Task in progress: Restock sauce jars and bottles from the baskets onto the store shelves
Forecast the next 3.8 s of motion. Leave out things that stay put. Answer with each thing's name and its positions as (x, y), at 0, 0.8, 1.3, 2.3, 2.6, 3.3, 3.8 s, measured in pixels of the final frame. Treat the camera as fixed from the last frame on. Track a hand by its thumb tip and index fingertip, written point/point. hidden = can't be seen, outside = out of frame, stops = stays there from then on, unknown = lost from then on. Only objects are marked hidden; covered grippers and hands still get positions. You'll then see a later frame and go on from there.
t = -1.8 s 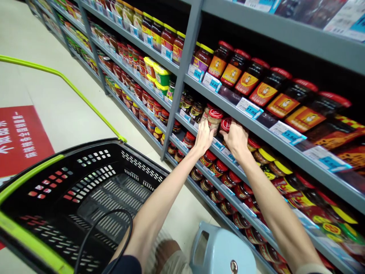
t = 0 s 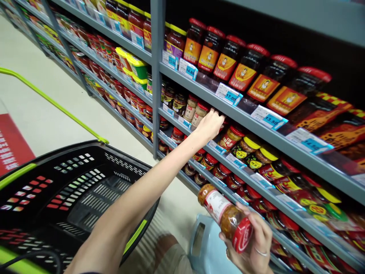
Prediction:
red-lidded sauce jar with white label: (225, 215) (227, 225) (226, 227) outside outside outside outside
left hand: (220, 124)/(222, 121) (240, 140)/(239, 129) (199, 121)/(194, 115) outside/(342, 265) outside outside outside
right hand: (224, 229)/(253, 216) (226, 238)/(252, 224) (227, 241)/(251, 227) outside outside outside outside

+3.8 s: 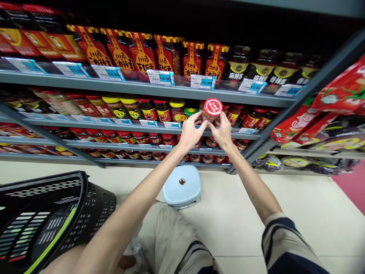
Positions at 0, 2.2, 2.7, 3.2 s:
red-lidded sauce jar with white label: (210, 113) (203, 117) (203, 117) hidden
black shopping basket with green handles: (46, 219) hidden hidden (76, 227)
light blue plastic stool: (182, 185) (182, 185) (190, 188) (197, 185)
right hand: (207, 123)/(213, 110) (203, 124)/(207, 127) (183, 191)/(183, 182) (184, 205)/(179, 187)

